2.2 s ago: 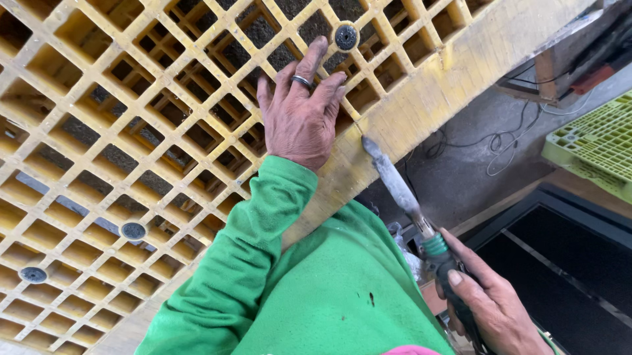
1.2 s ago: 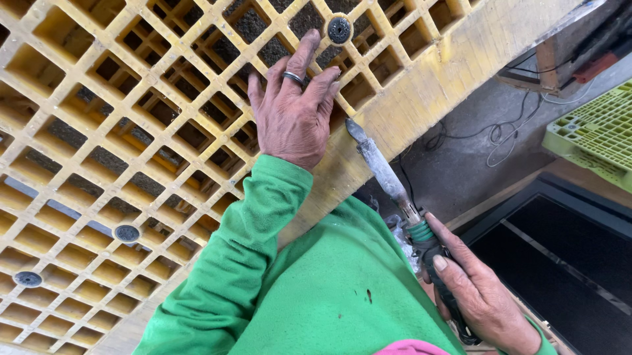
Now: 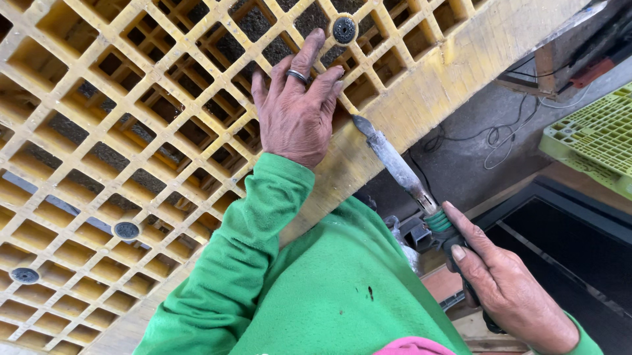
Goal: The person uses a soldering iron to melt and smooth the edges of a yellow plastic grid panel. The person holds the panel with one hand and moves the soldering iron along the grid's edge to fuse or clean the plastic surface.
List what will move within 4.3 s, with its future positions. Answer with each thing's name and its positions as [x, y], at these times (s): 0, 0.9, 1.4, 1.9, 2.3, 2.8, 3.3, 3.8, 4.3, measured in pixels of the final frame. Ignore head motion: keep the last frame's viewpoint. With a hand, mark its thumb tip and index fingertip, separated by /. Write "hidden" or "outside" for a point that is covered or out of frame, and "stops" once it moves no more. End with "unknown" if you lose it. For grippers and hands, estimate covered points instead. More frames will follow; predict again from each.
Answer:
soldering iron with green and black handle: [429, 206] [430, 204] [426, 204] [433, 213] [434, 202] [422, 198] [432, 194] [431, 202] [431, 208]
left hand: [342, 89]/[337, 74] [341, 88]/[336, 73] [338, 85]/[334, 70] [339, 87]/[336, 72] [334, 84]/[335, 62] [323, 80]/[326, 58] [313, 80]/[322, 55] stops
right hand: [455, 253]/[452, 207] [457, 249]/[455, 206] [450, 250]/[447, 205] [462, 258]/[457, 213] [463, 245]/[456, 199] [452, 258]/[433, 214] [489, 265]/[447, 213] [460, 254]/[454, 209] [456, 252]/[447, 209]

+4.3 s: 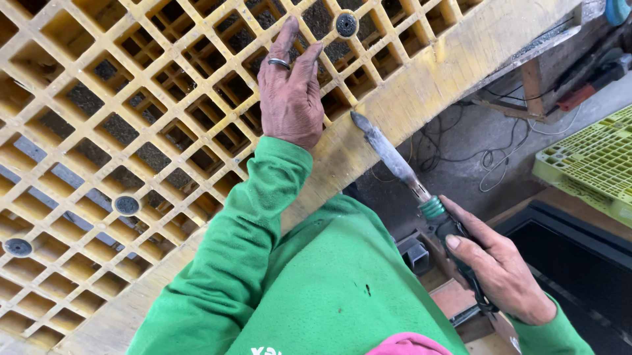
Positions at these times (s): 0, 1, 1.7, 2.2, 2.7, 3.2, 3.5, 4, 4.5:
soldering iron with green and black handle: [424, 196] [450, 189] [410, 239] [394, 237] [399, 229] [437, 191] [445, 181] [439, 173] [415, 186]
left hand: [314, 65]/[322, 43] [327, 241]/[302, 225] [289, 228]/[259, 206] [287, 217]/[257, 197] [273, 177]/[254, 158] [299, 116]/[278, 102] [301, 136]/[287, 124] [307, 141]/[293, 125] [307, 137]/[293, 127]
right hand: [447, 238]/[439, 199] [492, 241]/[447, 201] [437, 272]/[432, 237] [418, 271]/[414, 236] [430, 267]/[420, 223] [485, 222]/[462, 182] [498, 200]/[469, 171] [492, 183]/[463, 160] [455, 202]/[427, 171]

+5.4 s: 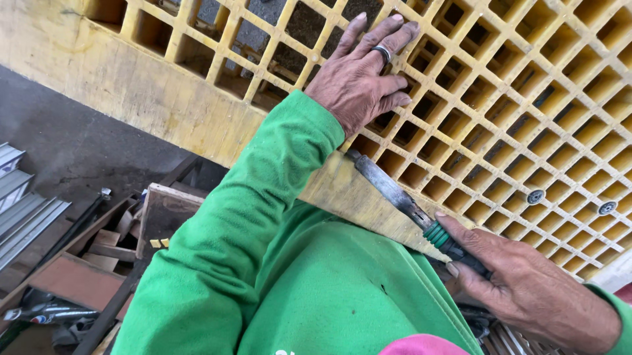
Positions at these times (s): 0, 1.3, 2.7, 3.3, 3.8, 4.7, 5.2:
soldering iron with green and black handle: [424, 221] [403, 246] [414, 229] [387, 233] [381, 237] [392, 235] [386, 233]
left hand: [405, 101]/[402, 85] [411, 64]/[406, 51] [445, 76]/[427, 74] [427, 79]/[404, 75] stops
right hand: [453, 270]/[442, 216] [405, 285]/[420, 251] [408, 254]/[425, 229] [381, 269]/[404, 238] [378, 277]/[396, 249] [387, 273]/[410, 238] [382, 270]/[405, 236]

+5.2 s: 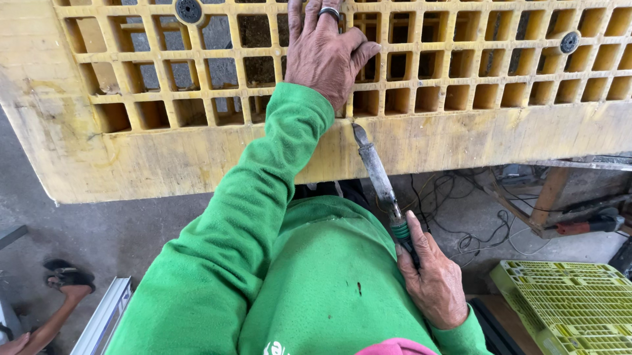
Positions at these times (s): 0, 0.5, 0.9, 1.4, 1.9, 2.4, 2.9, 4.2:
soldering iron with green and black handle: [394, 212] [393, 215] [395, 212] [385, 213] [380, 215] [376, 214] [382, 221] [380, 215]
left hand: [381, 43]/[355, 45] [380, 39]/[356, 35] [380, 39]/[357, 35] [383, 37]/[363, 34] [384, 39]/[361, 40] [380, 37]/[359, 36] [379, 37]/[357, 35] [337, 91]/[337, 50]
right hand: [399, 251]/[414, 211] [398, 252]/[410, 218] [400, 254]/[415, 215] [383, 253]/[404, 216] [374, 252]/[398, 216] [372, 248]/[389, 225] [380, 252]/[391, 235] [384, 246]/[394, 223]

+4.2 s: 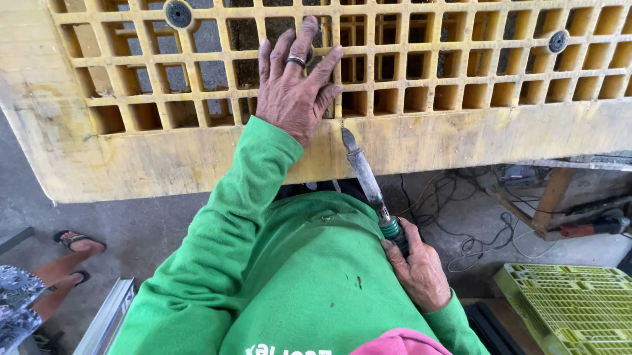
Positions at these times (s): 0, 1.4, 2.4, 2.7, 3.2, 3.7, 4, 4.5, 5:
soldering iron with green and black handle: [383, 212] [380, 214] [384, 218] [384, 218] [389, 214] [393, 212] [399, 215] [399, 212] [389, 213]
left hand: [339, 91]/[339, 51] [345, 82]/[343, 42] [349, 82]/[344, 40] [352, 82]/[345, 40] [349, 84]/[345, 42] [347, 89]/[342, 47] [346, 90]/[341, 46] [349, 84]/[343, 41] [350, 84]/[342, 41]
right hand: [387, 242]/[398, 220] [379, 243]/[392, 220] [384, 249]/[398, 228] [384, 247]/[397, 226] [392, 243]/[404, 220] [398, 243]/[409, 218] [403, 246]/[413, 223] [403, 245]/[412, 221] [391, 243]/[403, 219]

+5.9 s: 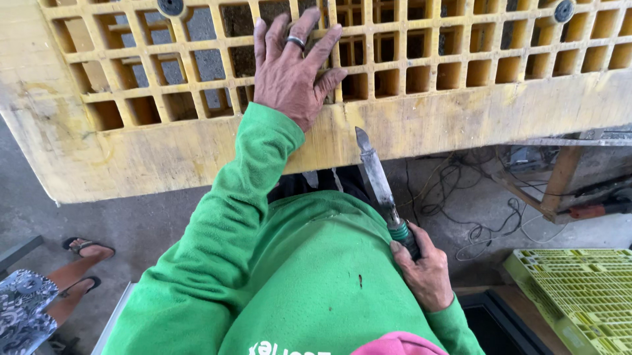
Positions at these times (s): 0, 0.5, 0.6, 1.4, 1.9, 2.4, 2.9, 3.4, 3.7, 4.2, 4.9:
soldering iron with green and black handle: [393, 215] [391, 209] [395, 209] [392, 213] [391, 215] [388, 212] [380, 210] [383, 217] [382, 213] [393, 210] [396, 206]
left hand: [348, 74]/[338, 28] [347, 75]/[337, 30] [345, 75]/[336, 29] [326, 86]/[314, 67] [325, 83]/[315, 65] [329, 82]/[318, 61] [329, 78]/[316, 56] [327, 75]/[314, 53] [327, 78]/[315, 59] [327, 83]/[316, 62] [324, 90]/[315, 69]
right hand: [394, 244]/[405, 222] [394, 240]/[404, 218] [396, 240]/[406, 216] [395, 243]/[404, 221] [394, 246]/[404, 223] [391, 240]/[400, 219] [380, 237]/[390, 217] [382, 246]/[394, 226] [382, 242]/[393, 222] [397, 236]/[405, 219] [405, 233]/[411, 211]

